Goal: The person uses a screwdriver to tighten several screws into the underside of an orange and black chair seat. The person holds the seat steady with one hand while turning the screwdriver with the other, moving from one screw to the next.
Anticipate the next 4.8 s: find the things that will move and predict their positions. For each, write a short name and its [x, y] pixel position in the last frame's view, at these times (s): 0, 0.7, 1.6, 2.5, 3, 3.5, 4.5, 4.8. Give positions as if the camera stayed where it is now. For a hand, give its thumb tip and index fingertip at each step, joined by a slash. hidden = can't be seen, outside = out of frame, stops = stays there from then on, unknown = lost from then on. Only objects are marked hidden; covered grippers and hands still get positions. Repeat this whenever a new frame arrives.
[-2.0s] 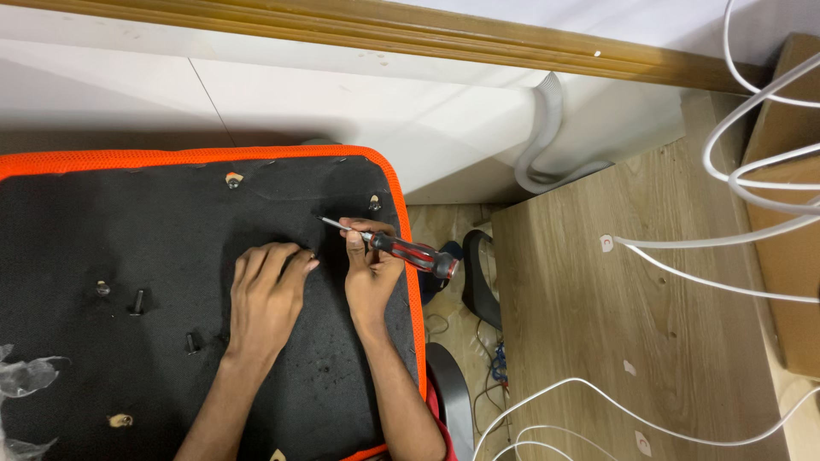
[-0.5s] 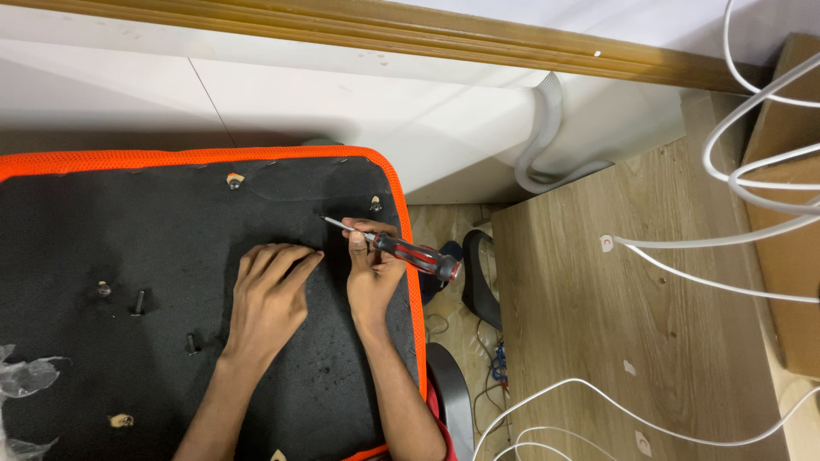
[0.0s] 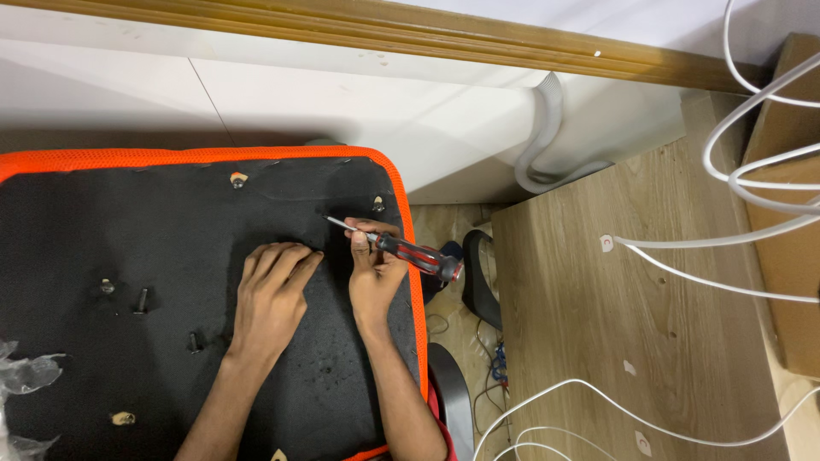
red and black screwdriver: [405, 251] [420, 257] [430, 265] [355, 294] [350, 284] [344, 287] [310, 292] [346, 287]
left hand: [303, 268]/[315, 253] [319, 272]/[332, 257] [329, 273]/[321, 258] [301, 263]/[310, 256] [325, 266]/[327, 259] [320, 266]/[328, 257] [319, 269]/[321, 256] [319, 266]/[320, 258]
right hand: [354, 231]/[357, 228] [371, 235]/[374, 232] [378, 265]/[384, 263] [324, 271]/[331, 271] [317, 266]/[336, 262] [320, 270]/[330, 263] [325, 266]/[319, 260] [315, 270]/[325, 262]

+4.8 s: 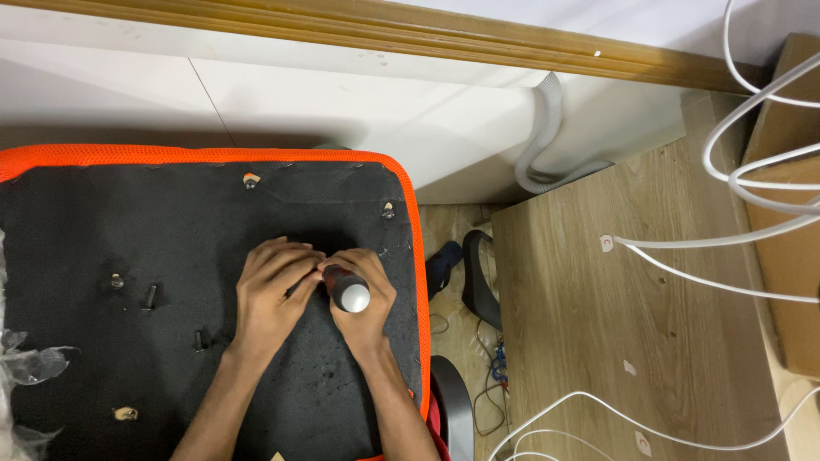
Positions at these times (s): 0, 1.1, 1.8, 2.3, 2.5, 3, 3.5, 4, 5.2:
red and black screwdriver: [346, 288] [309, 304] [302, 299] [314, 293] [305, 301] [321, 302] [331, 293] [323, 313] [329, 313]
right hand: [315, 272]/[325, 263] [292, 302]/[320, 279] [290, 299]/[311, 279] [311, 297]/[307, 255] [303, 289]/[313, 277] [308, 304]/[300, 270] [305, 285]/[337, 280] [325, 294]/[308, 273] [315, 302]/[318, 255]

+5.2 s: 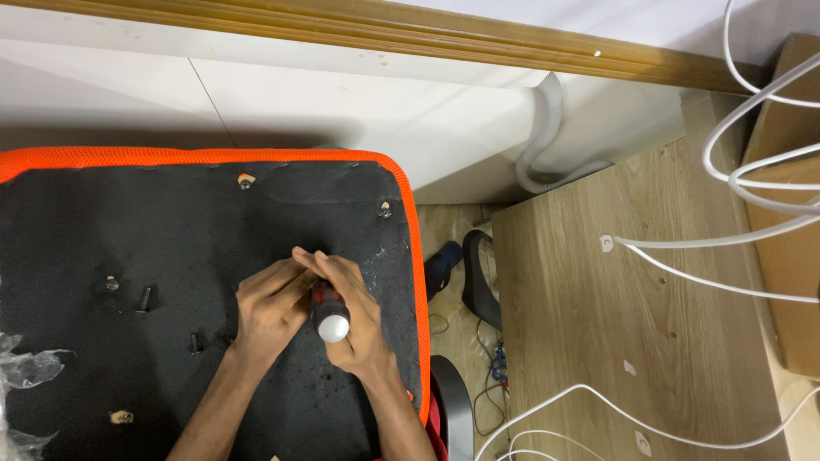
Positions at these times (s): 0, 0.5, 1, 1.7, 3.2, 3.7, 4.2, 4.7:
red and black screwdriver: [329, 312] [343, 314] [329, 316] [319, 318] [315, 285] [323, 290] [321, 279] [321, 270]
left hand: [306, 275]/[312, 272] [319, 278]/[320, 272] [316, 274]/[318, 274] [319, 276]/[320, 269] [306, 270]/[311, 278] [301, 260]/[305, 260] [293, 254]/[301, 250] [291, 252]/[302, 252]
right hand: [315, 302]/[318, 254] [297, 300]/[331, 276] [304, 295]/[325, 279] [304, 293]/[315, 276] [316, 280]/[305, 258] [317, 276]/[314, 260] [316, 270]/[298, 248] [299, 260]/[305, 246]

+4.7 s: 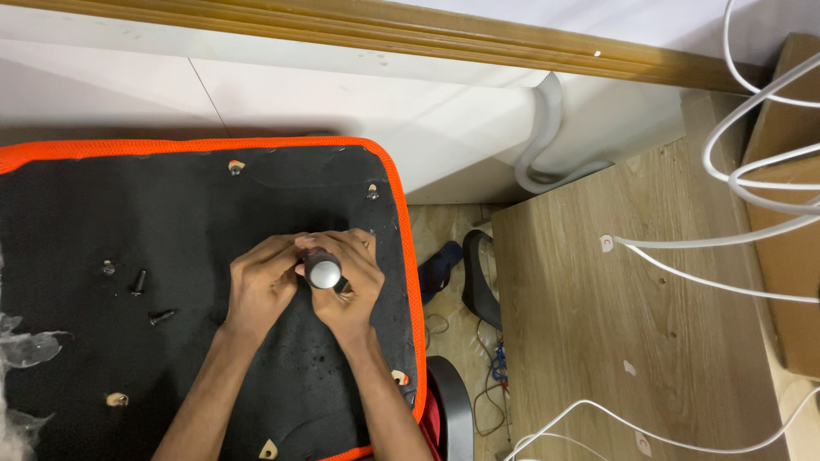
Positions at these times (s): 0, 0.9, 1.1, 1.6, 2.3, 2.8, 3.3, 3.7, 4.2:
red and black screwdriver: [322, 268] [316, 263] [316, 242] [319, 262] [318, 271] [307, 272] [293, 268] [264, 274] [253, 256]
left hand: [291, 250]/[302, 249] [305, 243]/[303, 242] [299, 241]/[302, 241] [294, 245]/[308, 241] [297, 255]/[305, 244] [300, 254]/[304, 245] [296, 255]/[302, 245] [297, 259]/[293, 238] [284, 250]/[280, 253]
right hand: [299, 258]/[305, 244] [292, 253]/[304, 231] [308, 257]/[304, 225] [316, 257]/[313, 238] [311, 261]/[301, 239] [298, 261]/[297, 238] [298, 256]/[290, 238] [286, 264]/[289, 240] [266, 257]/[268, 228]

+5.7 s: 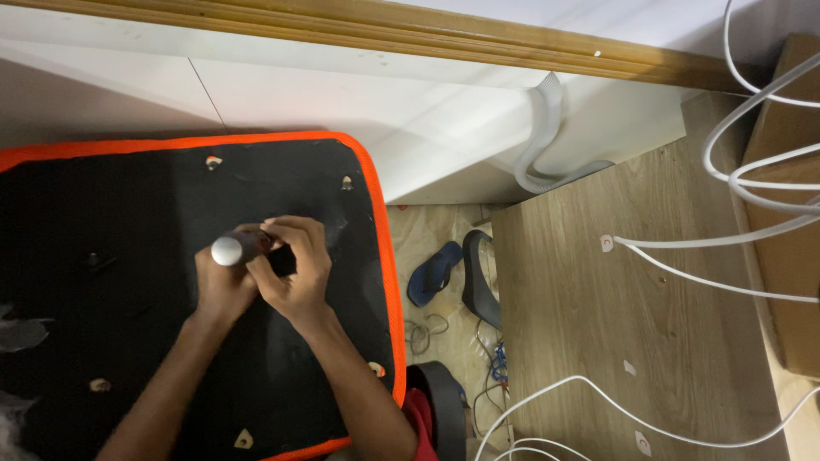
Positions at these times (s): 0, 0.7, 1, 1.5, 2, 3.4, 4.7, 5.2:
red and black screwdriver: [242, 247] [355, 254] [309, 269] [253, 240] [296, 256] [266, 273] [286, 272] [300, 274]
orange and black chair seat: [182, 292] [237, 297] [217, 299] [187, 298] [209, 296] stops
left hand: [269, 248]/[271, 234] [328, 244]/[331, 234] [312, 247]/[314, 235] [262, 244]/[266, 235] [291, 252]/[302, 237] [288, 264]/[293, 246] [295, 253]/[296, 245] [293, 249]/[299, 242]
right hand: [247, 249]/[266, 228] [328, 249]/[346, 237] [300, 265]/[318, 239] [256, 245]/[268, 224] [293, 254]/[301, 226] [281, 262]/[292, 246] [272, 264]/[289, 244] [289, 262]/[293, 233]

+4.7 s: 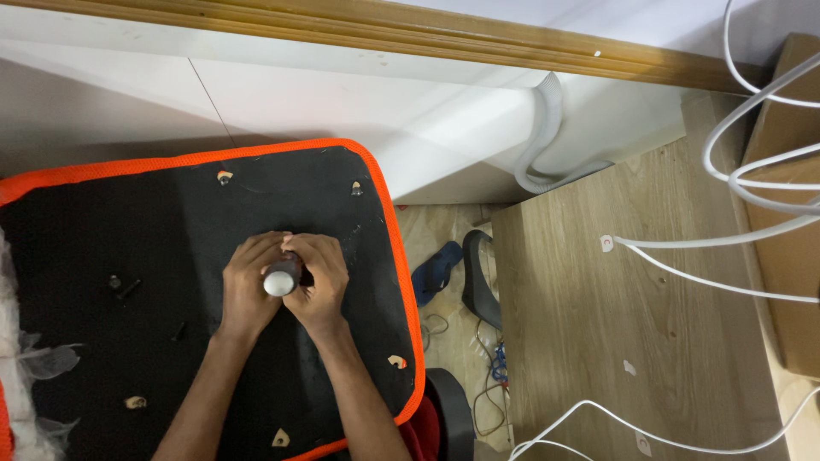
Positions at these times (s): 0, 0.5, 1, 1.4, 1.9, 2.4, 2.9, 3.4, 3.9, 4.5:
red and black screwdriver: [283, 274] [298, 276] [295, 276] [279, 266] [303, 272] [301, 274] [289, 272] [289, 271] [309, 289] [295, 288]
right hand: [269, 266]/[286, 246] [287, 263]/[290, 235] [274, 266]/[291, 236] [279, 254]/[291, 240] [261, 258]/[288, 232] [266, 258]/[289, 227] [274, 256]/[288, 243] [273, 254]/[287, 241] [274, 262]/[294, 234] [267, 265]/[289, 246]

